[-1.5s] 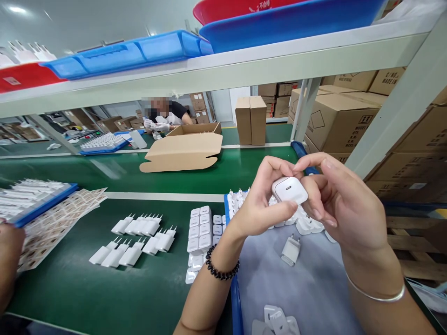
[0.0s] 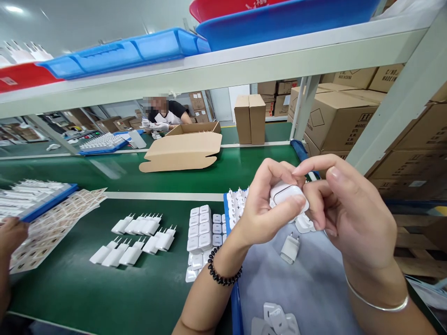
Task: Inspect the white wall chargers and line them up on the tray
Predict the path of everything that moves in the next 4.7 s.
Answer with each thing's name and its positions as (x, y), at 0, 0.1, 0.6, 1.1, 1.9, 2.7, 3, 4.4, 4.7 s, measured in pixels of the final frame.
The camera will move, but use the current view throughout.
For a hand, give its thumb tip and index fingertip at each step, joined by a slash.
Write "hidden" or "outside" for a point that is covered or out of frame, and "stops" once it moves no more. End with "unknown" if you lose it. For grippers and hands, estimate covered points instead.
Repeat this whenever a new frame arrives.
white wall charger: (288, 198) (292, 200) (296, 221) (315, 196) (318, 235) (305, 230) stops
white wall charger: (290, 248) (290, 248) (290, 248) (290, 248) (290, 248) (290, 248) (293, 246) (172, 252) (222, 178)
left hand: (313, 205)/(292, 190) (307, 199)/(295, 189) (305, 194)/(292, 202) (344, 214)/(315, 174) (329, 247)/(326, 236) (309, 274)/(301, 261) (311, 273)/(289, 232) (167, 250)/(170, 236) (219, 169)/(221, 165)
right hand: (325, 166)/(299, 179) (331, 163)/(303, 174) (319, 164)/(293, 175) (393, 137)/(364, 151) unknown

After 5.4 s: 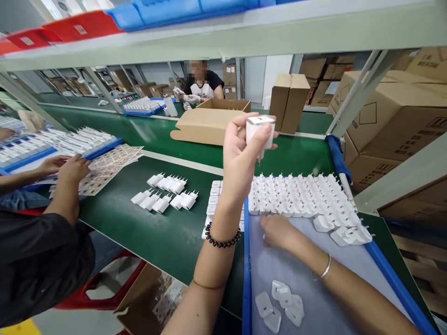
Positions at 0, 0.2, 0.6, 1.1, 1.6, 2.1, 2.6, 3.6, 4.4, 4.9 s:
white wall charger: (261, 133) (271, 138) (284, 147) (308, 150) (320, 164) (317, 157) (343, 181) (345, 182) (348, 182) (348, 184)
white charger face cover: hidden (270, 242) (296, 226) (378, 173) (361, 175) (383, 164) (370, 182) (366, 184) (367, 187) (371, 186)
left hand: (270, 122)/(260, 118) (286, 130)/(271, 125) (305, 142)/(286, 134) (316, 146)/(323, 132) (353, 182)/(337, 152) (342, 170)/(321, 151) (360, 190)/(371, 176) (364, 192)/(373, 178) (368, 199)/(375, 182) (370, 203)/(382, 183)
right hand: (261, 239)/(262, 231) (261, 240)/(264, 234) (257, 231)/(266, 233) (381, 167)/(382, 163) (377, 163)/(365, 175) (396, 154)/(381, 164) (385, 168)/(385, 184) (375, 173)/(382, 188) (376, 179)/(385, 187) (379, 178)/(393, 189)

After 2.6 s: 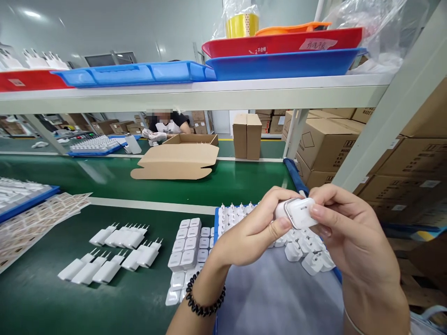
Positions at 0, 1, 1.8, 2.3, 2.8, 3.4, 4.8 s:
white wall charger: (288, 213) (288, 214) (289, 215) (290, 217) (291, 219) (291, 219) (276, 217)
white charger face cover: (302, 213) (301, 215) (302, 218) (302, 218) (303, 223) (303, 223) (278, 217)
left hand: (297, 222)/(306, 205) (298, 224)/(306, 207) (302, 231)/(307, 211) (304, 234)/(311, 212) (303, 237)/(314, 214) (303, 234)/(315, 210) (288, 232)/(284, 208)
right hand: (307, 201)/(313, 213) (302, 206)/(313, 217) (304, 212)/(314, 215) (303, 211)/(318, 217) (300, 213)/(317, 205) (300, 216)/(318, 210) (279, 226)/(275, 207)

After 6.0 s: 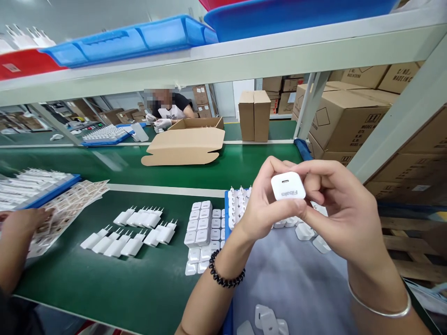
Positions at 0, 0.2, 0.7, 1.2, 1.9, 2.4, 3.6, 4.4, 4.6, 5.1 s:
white wall charger: (287, 188) (283, 194) (301, 190) (298, 192) (299, 182) (301, 228) (297, 229) (297, 233) stops
white charger face cover: (288, 187) (284, 193) (304, 190) (300, 192) (303, 172) hidden hidden hidden hidden hidden
left hand: (308, 205)/(287, 183) (297, 190)/(283, 188) (298, 205)/(298, 185) (309, 204)/(297, 189) (313, 198)/(302, 172) (293, 230)/(300, 227) (296, 227)/(308, 228) (192, 280)/(186, 263) (173, 278)/(155, 269) (178, 240)/(168, 231)
right hand: (287, 197)/(291, 178) (281, 203)/(286, 185) (293, 204)/(304, 177) (290, 203)/(304, 180) (299, 187)/(309, 159) (379, 154)/(387, 143) (344, 170)/(346, 170) outside/(248, 329) unknown

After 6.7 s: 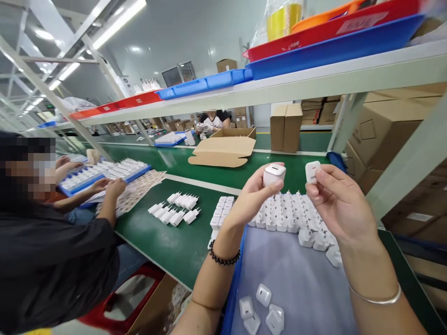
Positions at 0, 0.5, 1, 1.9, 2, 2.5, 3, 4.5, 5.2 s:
white wall charger: (274, 176) (292, 181) (294, 187) (297, 192) (297, 194) (298, 196) (296, 196) (295, 192) (296, 192)
white charger face cover: (313, 172) (320, 183) (309, 189) (308, 195) (309, 197) (309, 200) (308, 201) (302, 194) (302, 193)
left hand: (288, 179)/(279, 167) (299, 197)/(306, 169) (303, 197)/(318, 181) (306, 206)/(322, 187) (307, 207)/(322, 189) (308, 211)/(325, 191) (306, 214)/(318, 195) (298, 194)/(317, 192) (306, 211)/(312, 186)
right hand: (313, 171)/(313, 176) (322, 181)/(321, 187) (312, 190)/(313, 191) (307, 193)/(320, 180) (307, 196)/(323, 181) (306, 201)/(326, 191) (308, 196)/(325, 190) (306, 196)/(322, 198) (301, 199)/(317, 198)

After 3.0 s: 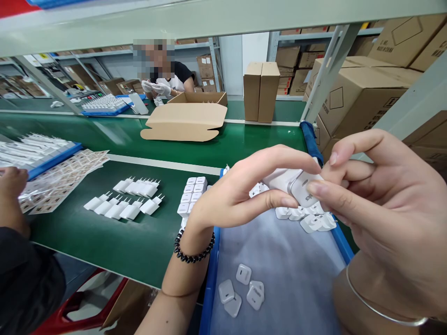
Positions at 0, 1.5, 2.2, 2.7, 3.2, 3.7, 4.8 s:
white wall charger: (292, 184) (287, 176) (287, 176) (276, 172) (281, 177) (267, 178) (271, 174)
white charger face cover: (307, 189) (295, 178) (294, 176) (278, 174) (283, 178) (268, 182) (273, 174)
left hand: (305, 210)/(327, 181) (293, 180)/(317, 174) (302, 203)/(307, 165) (295, 190)/(293, 168) (312, 210)/(294, 173) (313, 200)/(281, 180) (262, 129)/(282, 171)
right hand: (306, 181)/(336, 172) (301, 181)/(327, 183) (292, 184)/(319, 183) (308, 163)/(293, 156) (311, 163)/(295, 152) (300, 173)/(280, 156) (277, 184)/(278, 164)

